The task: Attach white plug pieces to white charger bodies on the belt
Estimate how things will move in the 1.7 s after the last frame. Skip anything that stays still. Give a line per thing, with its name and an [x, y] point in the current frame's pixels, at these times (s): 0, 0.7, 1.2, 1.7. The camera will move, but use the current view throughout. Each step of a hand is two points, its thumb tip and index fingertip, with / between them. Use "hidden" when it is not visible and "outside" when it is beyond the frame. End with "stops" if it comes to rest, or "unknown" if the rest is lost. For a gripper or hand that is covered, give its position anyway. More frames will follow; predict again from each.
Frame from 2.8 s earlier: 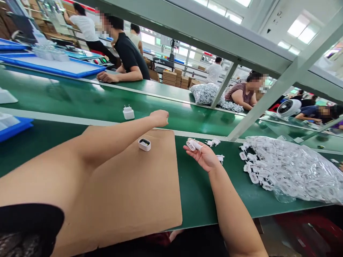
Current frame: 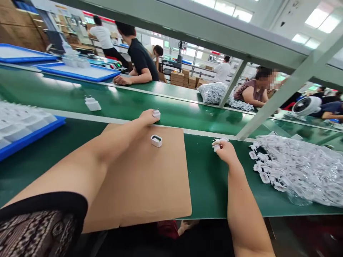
white charger body: [156, 114] [140, 116] stops
white plug piece: [156, 111] [140, 112] stops
white charger body: [156, 141] [177, 156] [178, 156] [175, 156]
white plug piece: [217, 144] [188, 150] [181, 148] [172, 153]
left hand: [159, 120]/[154, 114] [179, 163]/[178, 156] [179, 161]/[179, 155] [179, 160]/[174, 159]
right hand: [215, 150]/[211, 146] [191, 149]/[190, 142] [183, 149]/[183, 145] [182, 154]/[175, 151]

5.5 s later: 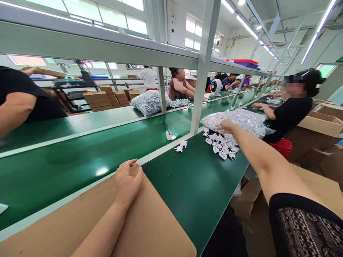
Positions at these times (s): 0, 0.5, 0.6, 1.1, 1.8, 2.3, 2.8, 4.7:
white charger body: hidden hidden hidden [184, 130] [184, 130] [184, 130] [184, 130] [144, 144]
left hand: [140, 166]/[137, 160] [139, 167]/[138, 162] [139, 167]/[138, 162] [139, 168]/[139, 163] [140, 169]/[140, 165] [139, 169]/[138, 165] [141, 166]/[139, 165] [143, 139]/[139, 140]
right hand: [215, 124]/[216, 126] [219, 132]/[219, 133] [225, 136]/[225, 135] [227, 138]/[235, 134] [216, 146]/[220, 143] [221, 146]/[223, 143] [221, 129]/[221, 126] [202, 146]/[198, 140]

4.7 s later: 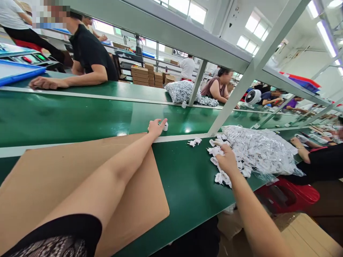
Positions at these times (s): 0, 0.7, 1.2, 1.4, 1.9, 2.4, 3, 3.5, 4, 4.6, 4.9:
white charger body: [140, 162] [140, 162] [140, 162] [140, 162] [140, 162] [140, 162] [140, 162] [140, 162] [140, 162] [152, 165] [160, 165]
white charger body: [166, 126] [141, 167] [151, 188] [143, 186] [134, 182] [128, 186] [127, 191] [142, 136] [126, 124] [52, 142] [52, 142]
white plug piece: hidden [178, 154] [160, 177] [135, 186] [95, 198] [89, 202] [119, 193] [142, 132] [125, 120] [46, 137] [46, 137]
white plug piece: hidden hidden hidden hidden hidden hidden [187, 146] [194, 139] [191, 142] [180, 150] [168, 157]
left hand: [166, 121]/[161, 121] [155, 164]/[155, 152] [162, 175]/[168, 162] [165, 177]/[166, 163] [164, 176]/[162, 173] [164, 175]/[162, 175] [164, 174]/[162, 172] [151, 134]/[148, 130] [131, 127]/[124, 112] [156, 172]/[159, 160] [160, 175]/[166, 159]
right hand: [215, 151]/[213, 143] [182, 148]/[179, 143] [172, 155]/[173, 152] [166, 161]/[168, 154] [164, 167]/[160, 166] [166, 166]/[159, 166] [162, 167]/[160, 166] [191, 144]/[194, 137] [190, 143]/[190, 139] [180, 149]/[180, 145] [168, 158]/[169, 152]

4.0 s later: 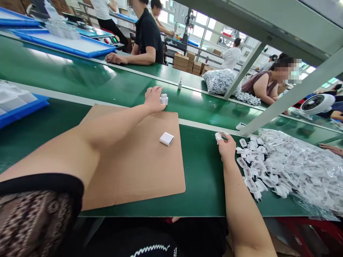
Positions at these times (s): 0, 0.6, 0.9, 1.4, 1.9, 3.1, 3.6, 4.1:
white charger body: [167, 138] [177, 145] [183, 148] [179, 149] [173, 148] [190, 159] [182, 106] [133, 98]
white charger body: [164, 101] [115, 91] stops
white plug piece: [164, 96] [113, 85] stops
white plug piece: [220, 136] [209, 140] [193, 143] [182, 142] [164, 144] [192, 156] [180, 103] [131, 92]
white charger body: [241, 126] [241, 126] [241, 126] [241, 126] [241, 126] [241, 126] [241, 126] [197, 116]
white plug piece: hidden hidden hidden hidden hidden hidden [239, 143] [224, 140]
left hand: [166, 106]/[164, 91] [179, 152]/[183, 143] [183, 156]/[191, 144] [183, 164]/[186, 142] [185, 158]/[179, 150] [186, 164]/[177, 159] [176, 111]/[172, 108] [188, 120]/[186, 110]
right hand: [218, 137]/[218, 133] [207, 138]/[208, 134] [194, 142]/[195, 138] [191, 143]/[192, 139] [188, 148]/[183, 143] [208, 137]/[211, 130] [234, 148]/[233, 141] [213, 137]/[215, 135]

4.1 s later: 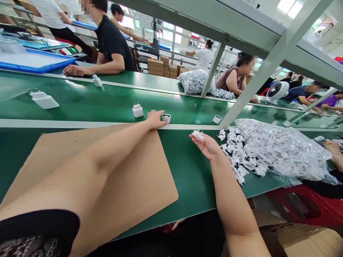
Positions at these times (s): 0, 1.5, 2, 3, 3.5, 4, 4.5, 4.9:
white charger body: [166, 118] [161, 148] [156, 127] [117, 111] stops
white plug piece: [198, 136] [168, 144] [157, 122] [71, 99] stops
white charger body: [217, 119] [217, 119] [217, 119] [181, 116] [174, 147] [167, 148] [165, 149] [165, 149]
white plug piece: hidden hidden hidden [200, 140] [192, 141] [163, 146] stops
left hand: [168, 122]/[165, 112] [170, 153]/[166, 150] [162, 132]/[159, 129] [184, 121]/[179, 114] [181, 156]/[173, 147] [178, 156]/[172, 152] stops
right hand: [194, 135]/[195, 132] [173, 147]/[167, 141] [204, 133]/[207, 127] [197, 146]/[195, 137] [187, 140]/[191, 138] [175, 146]/[171, 141] [179, 148]/[172, 146] [180, 148]/[175, 148]

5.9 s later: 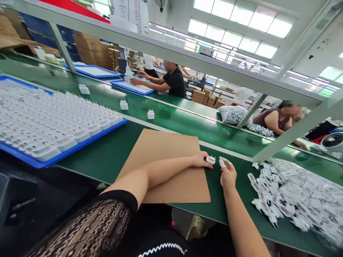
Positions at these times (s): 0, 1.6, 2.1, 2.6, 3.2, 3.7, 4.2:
white charger body: [211, 161] [176, 117] stops
white plug piece: [212, 158] [176, 114] stops
white charger body: hidden [256, 143] [256, 143] [256, 143] [256, 143] [256, 143] [234, 142]
white plug piece: hidden hidden hidden [254, 205] [242, 171] [228, 163] [228, 162]

